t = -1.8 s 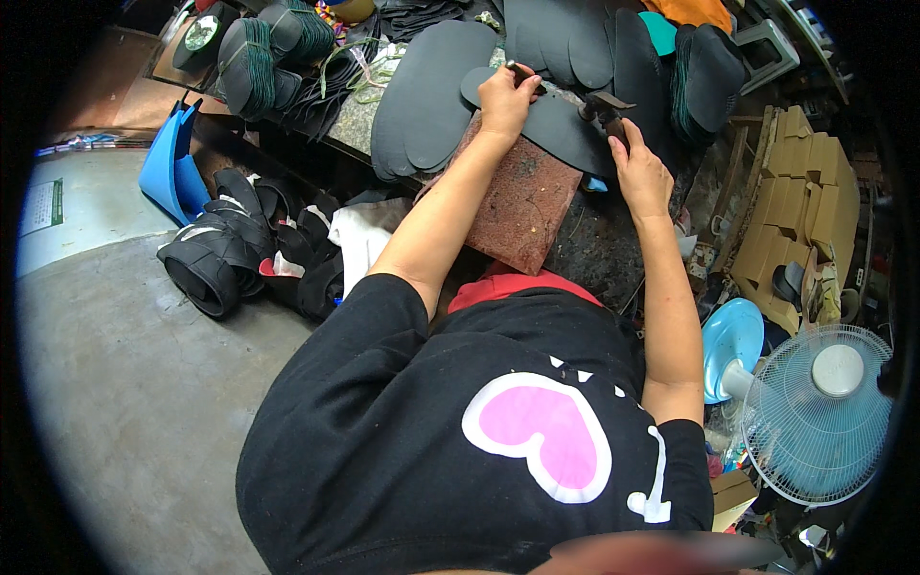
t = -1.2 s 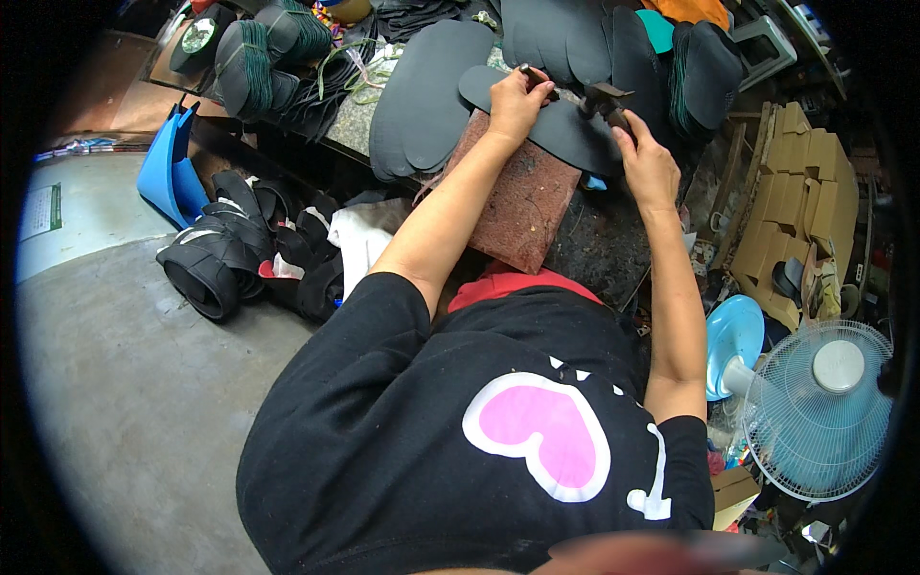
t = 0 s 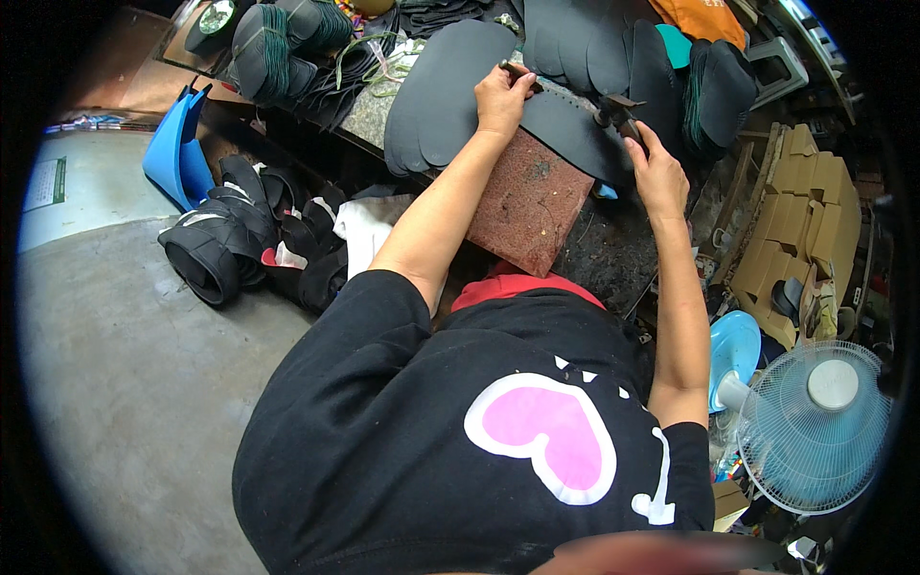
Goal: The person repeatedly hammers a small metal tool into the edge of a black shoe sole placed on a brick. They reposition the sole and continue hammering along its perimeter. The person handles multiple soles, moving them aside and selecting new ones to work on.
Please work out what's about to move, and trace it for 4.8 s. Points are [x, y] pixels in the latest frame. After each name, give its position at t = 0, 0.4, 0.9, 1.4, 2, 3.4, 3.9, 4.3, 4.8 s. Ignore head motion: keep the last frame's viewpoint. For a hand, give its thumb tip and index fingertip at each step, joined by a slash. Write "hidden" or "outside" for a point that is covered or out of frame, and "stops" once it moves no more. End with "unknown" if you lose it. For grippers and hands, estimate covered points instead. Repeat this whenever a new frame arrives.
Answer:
claw hammer with wooden handle: [627, 125] [608, 95] [623, 124] [632, 126] [622, 125] [657, 111] [625, 131] [627, 129] [616, 108]
small metal punch: [519, 76] [555, 79] [529, 76] [529, 77] [546, 78] [554, 85] [533, 78] [522, 79] [557, 82]
left hand: [532, 74]/[527, 74] [557, 85]/[549, 79] [541, 75]/[537, 74] [545, 78]/[541, 76] [559, 83]/[553, 80] [566, 88]/[561, 86] [546, 73]/[543, 73] [531, 77]/[528, 77] [559, 86]/[549, 80]
right hand: [629, 135]/[640, 120] [608, 112]/[625, 86] [624, 133]/[637, 117] [629, 138]/[643, 122] [620, 140]/[633, 119] [654, 134]/[666, 118] [625, 143]/[637, 127] [628, 140]/[640, 126] [614, 124]/[625, 103]

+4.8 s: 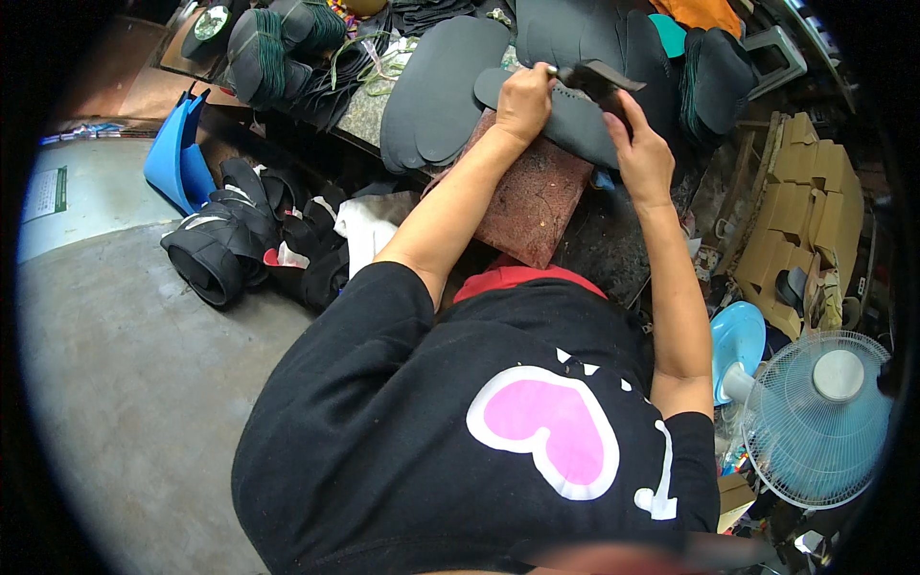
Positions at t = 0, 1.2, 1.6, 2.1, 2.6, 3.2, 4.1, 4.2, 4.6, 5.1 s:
claw hammer with wooden handle: [609, 98] [655, 92] [643, 110] [627, 114] [622, 115] [624, 114] [638, 109] [647, 92] [628, 108] [618, 116]
small metal punch: [551, 75] [555, 75] [541, 76] [554, 76] [520, 75] [524, 73] [538, 75] [539, 74] [552, 73] [524, 76]
left hand: [553, 79]/[543, 73] [561, 83]/[553, 76] [550, 74]/[548, 74] [566, 82]/[556, 75] [532, 74]/[527, 73] [538, 71]/[533, 70] [546, 74]/[545, 76] [552, 77]/[548, 78] [564, 80]/[555, 76] [536, 75]/[531, 75]
right hand: [608, 114]/[619, 93] [636, 113]/[650, 89] [643, 127]/[655, 112] [626, 126]/[638, 110] [625, 125]/[635, 110] [625, 126]/[637, 111] [638, 122]/[651, 105] [646, 114]/[659, 94] [626, 121]/[637, 105] [622, 127]/[632, 112]

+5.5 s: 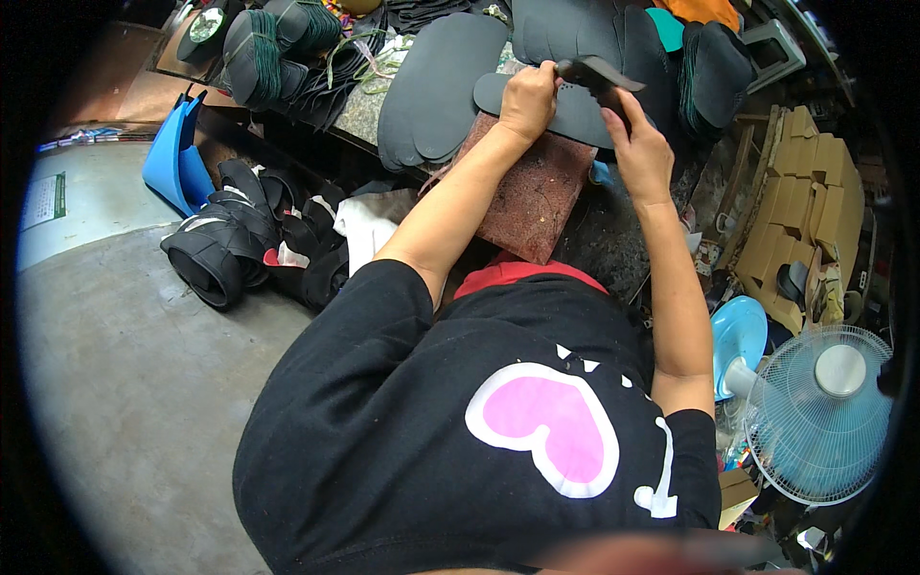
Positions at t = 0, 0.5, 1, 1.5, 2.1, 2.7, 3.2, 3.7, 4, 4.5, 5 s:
claw hammer with wooden handle: [607, 93] [640, 78] [614, 118] [620, 88] [562, 146] [547, 179] [547, 179] [544, 176] [543, 172] [545, 167] [551, 174]
small metal punch: [553, 72] [532, 68] [521, 65] [522, 71] [519, 63] [512, 71] [404, 81] [450, 85] [457, 76] [437, 37] [495, 98]
black shoe sole: hidden hidden hidden hidden hidden [441, 79] [441, 79] [440, 84] [445, 85] [449, 83] [581, 121]
left hand: [557, 77]/[545, 72] [548, 72]/[540, 69] [530, 60]/[529, 60] [535, 70]/[528, 70] [530, 61]/[529, 61] [516, 61]/[515, 61] [414, 75]/[413, 76] [460, 85]/[455, 86] [465, 74]/[457, 75] [451, 45]/[445, 45] [504, 90]/[502, 90]
right hand: [609, 108]/[623, 87] [637, 105]/[649, 82] [618, 132]/[629, 116] [620, 108]/[631, 87] [573, 163]/[573, 132] [638, 117]/[641, 93] [638, 121]/[647, 98] [553, 195]/[554, 170] [559, 196]/[555, 169] [554, 179]/[554, 158] [643, 124]/[640, 114]

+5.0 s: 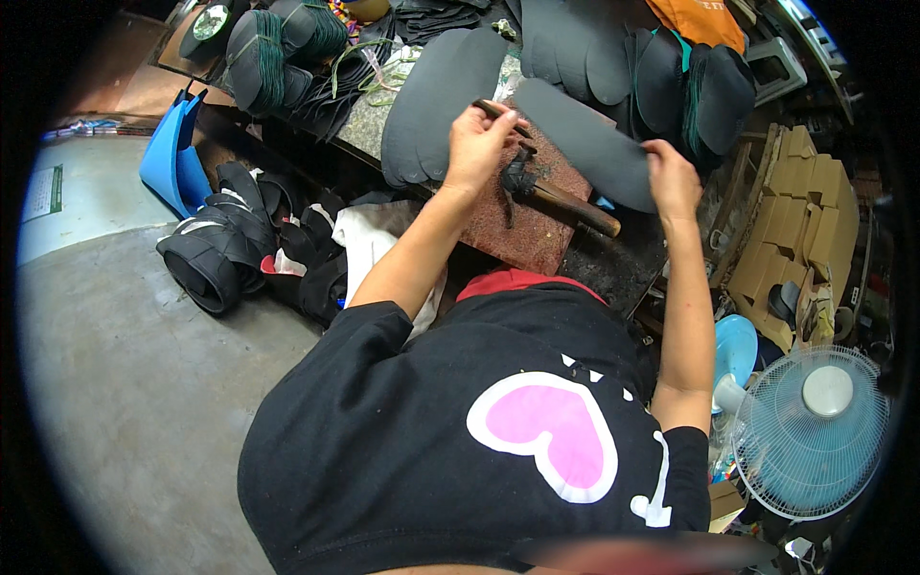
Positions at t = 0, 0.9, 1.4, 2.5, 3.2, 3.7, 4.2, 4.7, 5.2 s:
claw hammer with wooden handle: [555, 197] [555, 197] [575, 154] [602, 90] [632, 79] [630, 114] [629, 115] [626, 106] [628, 127]
small metal punch: [502, 118] [495, 82] [486, 71] [548, 73] [533, 72] [530, 74] [531, 75] [567, 84] [539, 85]
black shoe sole: [586, 145] [557, 125] stops
left hand: [511, 110]/[509, 110] [505, 80]/[500, 80] [496, 69]/[490, 70] [550, 79]/[544, 75] [547, 78]/[541, 74] [540, 73]/[538, 72] [549, 75]/[544, 72] [571, 88]/[560, 82] [550, 83]/[547, 83]
right hand: [646, 148]/[643, 138] [597, 171]/[607, 152] [595, 171]/[599, 153] [615, 114]/[628, 84] [630, 118]/[646, 87] [634, 137]/[643, 113] [631, 133]/[641, 108] [630, 131]/[646, 101] [635, 146]/[645, 129]

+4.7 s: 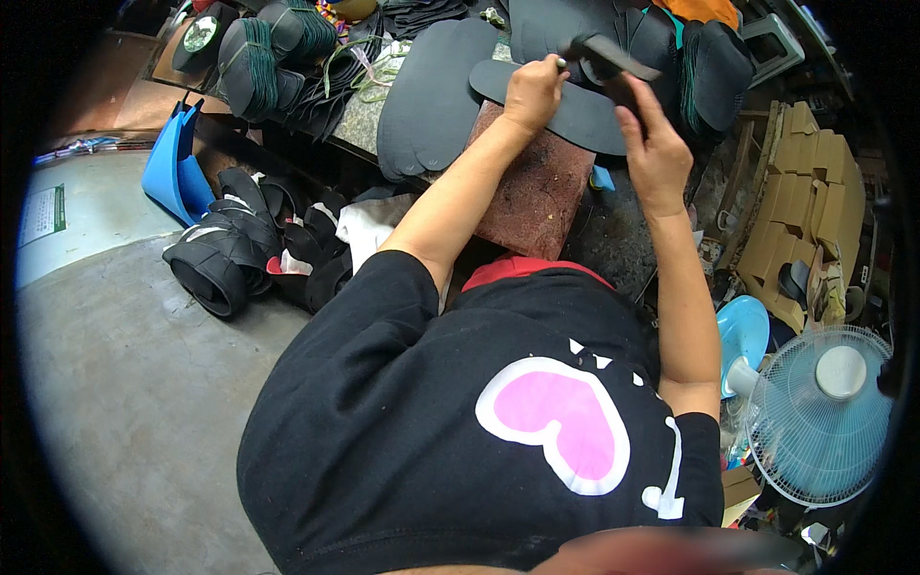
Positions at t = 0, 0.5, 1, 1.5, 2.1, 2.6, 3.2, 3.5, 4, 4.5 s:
claw hammer with wooden handle: [617, 83] [624, 107] [662, 69] [634, 101] [632, 103] [623, 112] [624, 111] [624, 113] [654, 67] [630, 114]
small metal punch: [559, 68] [531, 71] [545, 65] [565, 70] [486, 55] [512, 61] [524, 66] [538, 66] [544, 64] [533, 68]
left hand: [563, 72]/[552, 66] [542, 67]/[540, 68] [557, 68]/[552, 68] [569, 73]/[560, 68] [495, 48]/[493, 49] [528, 62]/[522, 61] [539, 66]/[533, 64] [548, 66]/[544, 63] [559, 68]/[551, 64] [545, 63]/[542, 66]
right hand: [624, 109]/[638, 78] [632, 125]/[641, 108] [657, 102]/[671, 69] [635, 123]/[649, 106] [638, 117]/[637, 114] [629, 128]/[640, 118] [631, 128]/[642, 118] [630, 131]/[641, 122] [659, 100]/[668, 79] [636, 130]/[648, 121]

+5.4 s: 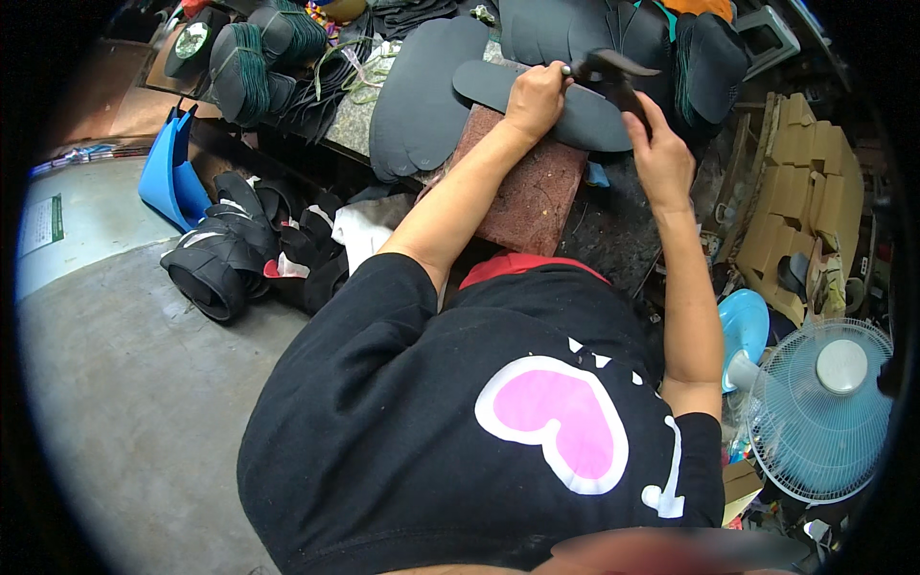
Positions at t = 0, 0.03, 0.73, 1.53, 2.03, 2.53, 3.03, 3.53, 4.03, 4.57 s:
claw hammer with wooden handle: [621, 92] [629, 97] [619, 108] [621, 109] [602, 58] [609, 85] [615, 97] [604, 94] [643, 71] [642, 77]
small metal punch: [565, 73] [563, 73] [603, 157] [493, 59] [524, 60] [503, 60] [504, 62] [533, 61] stops
left hand: [570, 78]/[563, 71] [569, 78]/[561, 71] [601, 167]/[603, 153] [505, 56]/[499, 56] [531, 67]/[521, 63] [516, 59]/[511, 58] [514, 56]/[511, 57] [539, 66]/[532, 62] [547, 71]/[537, 67] [544, 68]/[540, 67]
right hand: [629, 112]/[640, 94] [632, 115]/[642, 98] [625, 124]/[636, 111] [627, 125]/[639, 114] [601, 87]/[613, 57] [617, 106]/[626, 88] [623, 116]/[632, 99] [610, 112]/[619, 92] [635, 103]/[650, 76] [646, 107]/[657, 86]

